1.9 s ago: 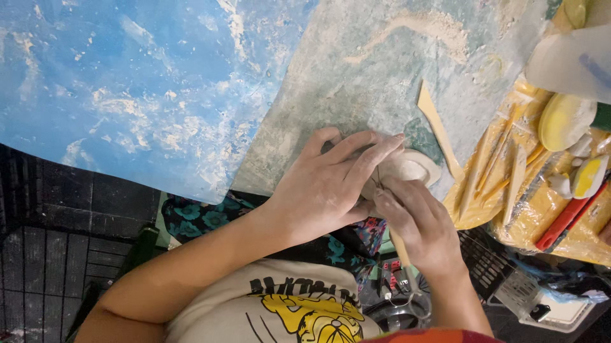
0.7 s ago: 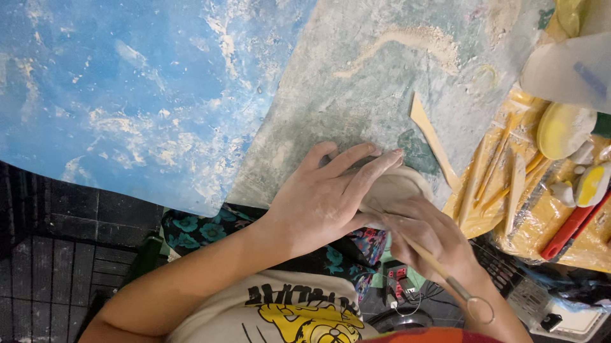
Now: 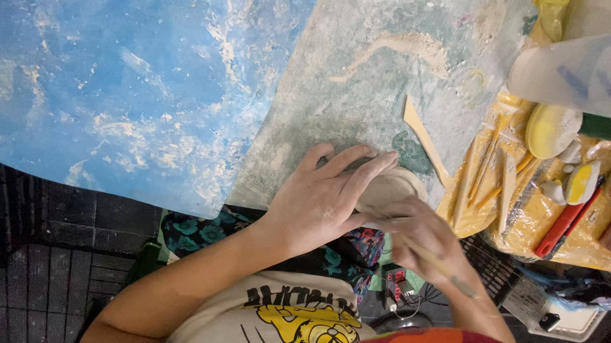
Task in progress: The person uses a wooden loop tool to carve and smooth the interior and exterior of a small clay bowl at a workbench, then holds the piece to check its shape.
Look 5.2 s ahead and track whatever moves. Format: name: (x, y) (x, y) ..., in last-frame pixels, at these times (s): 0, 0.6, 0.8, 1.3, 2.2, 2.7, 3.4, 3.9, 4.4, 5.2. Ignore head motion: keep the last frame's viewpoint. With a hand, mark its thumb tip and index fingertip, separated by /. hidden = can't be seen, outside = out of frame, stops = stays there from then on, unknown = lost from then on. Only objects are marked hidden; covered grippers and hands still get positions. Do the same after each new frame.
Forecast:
small oval clay bowl: (391, 191) (391, 191) (390, 191) (388, 189) (385, 192) (388, 190) (385, 191) (389, 189) (385, 188) (404, 189)
wooden loop tool: (434, 263) (455, 252) (460, 251) (460, 253) (455, 228) (469, 217) (465, 225) (495, 253) (455, 225) (504, 190)
left hand: (372, 230)/(392, 154) (373, 228)/(388, 153) (372, 228)/(389, 156) (374, 227)/(386, 155) (371, 224)/(386, 158) (371, 224)/(385, 155) (369, 228)/(384, 156) (371, 230)/(383, 152) (380, 230)/(382, 152) (371, 207)/(400, 147)
right hand: (387, 235)/(386, 222) (410, 227)/(414, 218) (413, 219)/(412, 217) (420, 213)/(411, 213) (421, 201)/(411, 204) (430, 203)/(418, 204) (424, 206)/(411, 206) (438, 209)/(422, 218) (423, 185)/(422, 187) (490, 196)/(477, 192)

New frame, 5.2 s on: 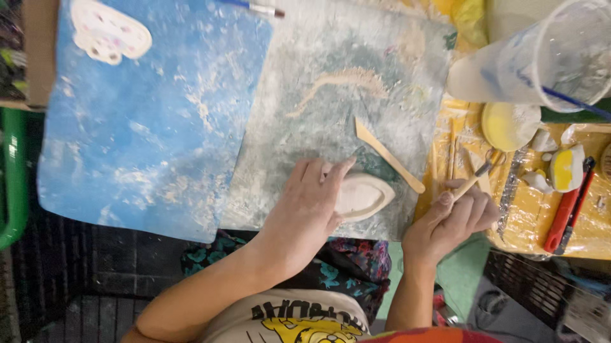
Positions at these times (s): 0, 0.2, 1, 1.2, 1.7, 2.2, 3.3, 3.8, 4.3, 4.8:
small oval clay bowl: (361, 196) (358, 203) outside outside (442, 0) (433, 194) (428, 161) (396, 111) (382, 145) (230, 162)
wooden loop tool: (465, 187) (479, 200) (519, 220) (504, 209) (491, 193) (492, 222) stops
left hand: (336, 217)/(349, 159) (338, 211)/(338, 181) outside outside outside (431, 179)/(433, 156) (375, 131)/(397, 123) (375, 113)/(380, 76) (373, 136)/(361, 92) (201, 156)/(203, 130)
right hand: (449, 194)/(444, 192) (460, 204)/(448, 198) (479, 204)/(462, 197) (465, 195)/(461, 196) (452, 187)/(466, 187) (448, 197)/(462, 171) (363, 201)/(391, 175) (426, 162)/(448, 176) (392, 152)/(397, 132) (289, 160)/(279, 162)

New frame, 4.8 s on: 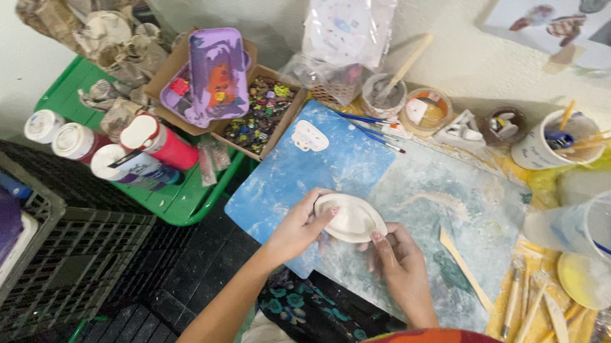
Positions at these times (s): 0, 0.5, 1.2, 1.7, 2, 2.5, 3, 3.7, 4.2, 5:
small oval clay bowl: (349, 218) (310, 172) (277, 149) (274, 151) (285, 148) (275, 124) hidden hidden hidden hidden
left hand: (334, 210)/(337, 199) (291, 183)/(291, 161) (269, 166)/(258, 154) (270, 173)/(256, 157) (284, 174)/(268, 156) (334, 180)/(328, 185) (549, 320)/(577, 305) (560, 340)/(579, 317) (546, 330)/(574, 317) (531, 330)/(561, 318)
right hand: (379, 235)/(371, 236) (330, 208)/(337, 183) (293, 146)/(303, 139) (291, 152)/(303, 139) (297, 146)/(308, 130) (357, 183)/(354, 182) (550, 341)/(576, 332) outside outside outside

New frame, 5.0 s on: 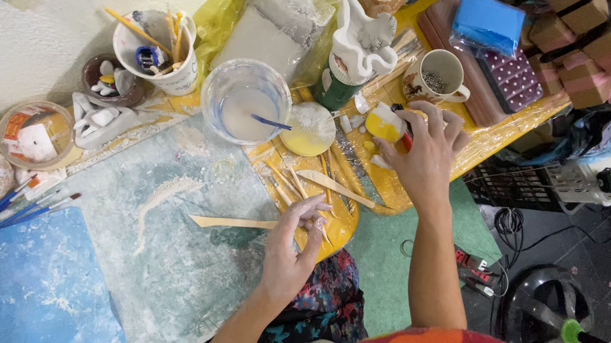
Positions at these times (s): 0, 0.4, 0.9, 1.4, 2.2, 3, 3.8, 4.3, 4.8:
yellow and white sponge: (385, 123) (349, 232) (334, 235) (327, 233) (326, 235) (361, 188) (365, 181) stops
round knobbed clay piece: hidden (382, 128) (382, 128) (382, 128) (382, 128) (383, 124) (398, 187) (305, 228) (224, 260)
left hand: (318, 224)/(319, 196) (304, 233)/(345, 205) (300, 231)/(339, 221) (294, 232)/(329, 216) (302, 231)/(313, 210) (356, 202)/(358, 169) (356, 201)/(356, 167) (300, 235)/(312, 226) (225, 266)/(241, 249)
right hand: (378, 145)/(401, 116) (348, 258)/(352, 207) (319, 246)/(332, 206) (341, 219)/(325, 199) (343, 217)/(321, 206) (387, 135)/(391, 120) (402, 196)/(401, 175) (313, 243)/(315, 220) (233, 272)/(235, 252)

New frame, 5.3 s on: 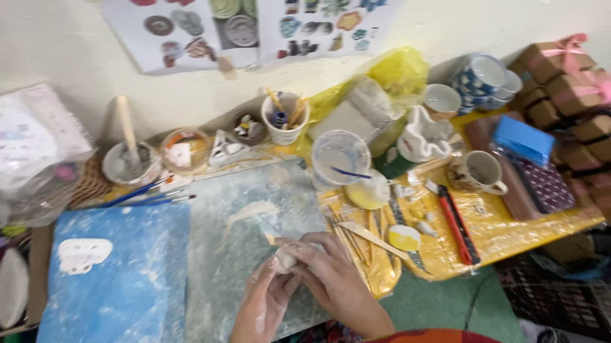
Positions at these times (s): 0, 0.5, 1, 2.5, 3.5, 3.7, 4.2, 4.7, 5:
round knobbed clay piece: (284, 259) (327, 257) (337, 268) (467, 256) hidden hidden hidden hidden hidden
left hand: (270, 261)/(289, 250) (315, 269)/(329, 262) (339, 290)/(339, 275) (459, 285)/(443, 245) unknown
right hand: (293, 271)/(287, 245) (329, 272)/(337, 252) (343, 281)/(349, 258) (473, 270)/(474, 257) (353, 185)/(344, 170) (324, 167)/(310, 151) (223, 121)/(197, 96) (84, 71)/(29, 37) (83, 55)/(26, 14)

